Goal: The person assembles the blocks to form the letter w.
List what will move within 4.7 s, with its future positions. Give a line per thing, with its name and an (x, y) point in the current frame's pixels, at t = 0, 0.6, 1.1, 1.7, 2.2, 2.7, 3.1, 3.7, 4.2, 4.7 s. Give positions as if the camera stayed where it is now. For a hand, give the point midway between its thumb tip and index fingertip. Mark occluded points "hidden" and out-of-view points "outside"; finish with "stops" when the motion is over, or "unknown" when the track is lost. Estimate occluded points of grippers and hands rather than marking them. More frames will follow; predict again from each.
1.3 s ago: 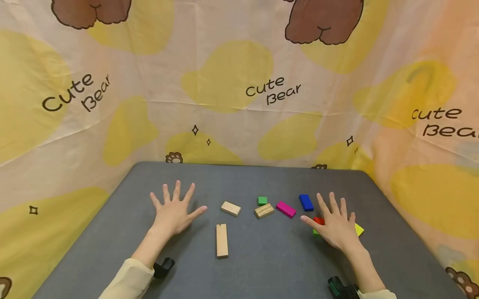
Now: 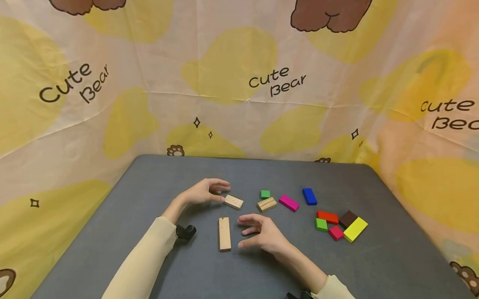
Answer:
short pale wooden block: (234, 202) (234, 202) (234, 202) (233, 203) (231, 203) (230, 205) (222, 207) (222, 207) (221, 207) (218, 209)
left hand: (224, 192) (227, 195) (227, 196) (226, 197) (225, 196) (226, 198) (220, 200) (216, 199) (217, 201) (215, 204)
right hand: (236, 232) (231, 234) (230, 234) (229, 233) (227, 233) (227, 234) stops

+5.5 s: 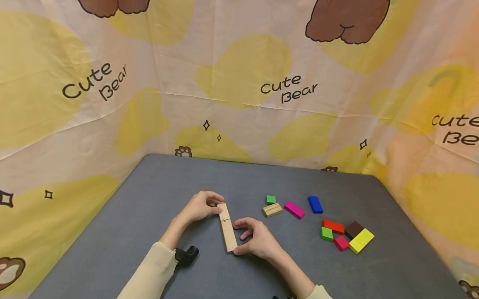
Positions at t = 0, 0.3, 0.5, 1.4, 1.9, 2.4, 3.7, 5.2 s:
left hand: (220, 206) (220, 206) (220, 206) (219, 210) (224, 224) stops
right hand: (231, 239) (231, 239) (231, 239) (231, 240) (231, 240) (231, 239) (231, 239) (270, 198)

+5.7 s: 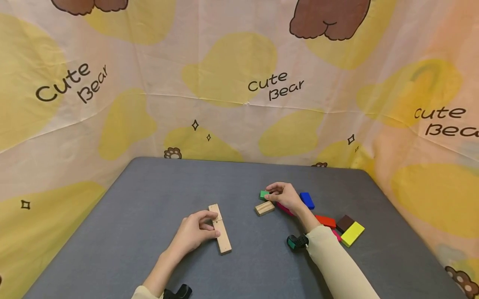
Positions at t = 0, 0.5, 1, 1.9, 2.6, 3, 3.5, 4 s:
dark green square block: (264, 195) (266, 194) (265, 195) (265, 194) (265, 194) (267, 192) (253, 224) (240, 251)
right hand: (263, 194) (264, 194) (263, 195) (264, 196) (264, 195) (264, 194) (252, 227) (239, 253)

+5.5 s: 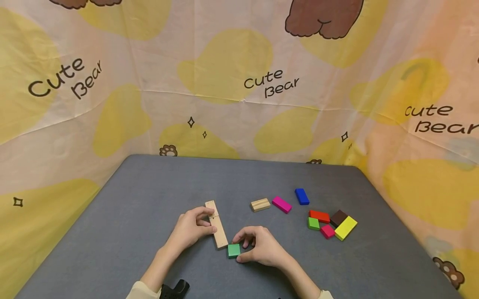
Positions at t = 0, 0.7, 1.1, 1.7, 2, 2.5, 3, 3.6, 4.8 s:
right hand: (232, 253) (231, 252) (230, 249) (235, 238) (250, 223) (262, 213) (257, 207) (251, 205) (252, 203)

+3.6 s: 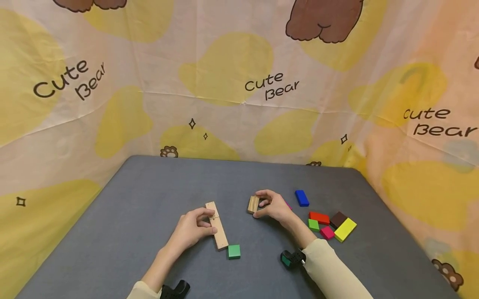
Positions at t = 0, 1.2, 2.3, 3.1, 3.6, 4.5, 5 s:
striped wood-grain block: (253, 205) (254, 206) (247, 227) (246, 235) stops
right hand: (252, 206) (252, 204) (244, 225) (243, 232) stops

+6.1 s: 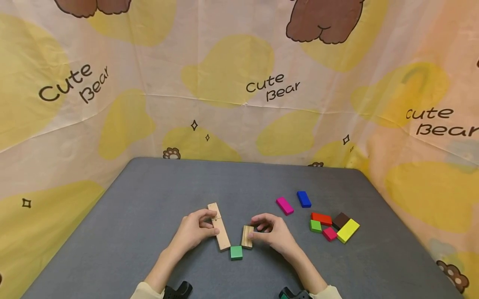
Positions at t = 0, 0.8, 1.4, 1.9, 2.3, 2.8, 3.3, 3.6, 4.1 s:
magenta rectangular block: (284, 206) (284, 205) (281, 209) (276, 214) (275, 215) (265, 217) (258, 216) (255, 216) (251, 217)
right hand: (248, 228) (283, 207) (281, 211) (275, 213) (273, 214) (266, 216) (259, 214) (255, 214) (251, 216)

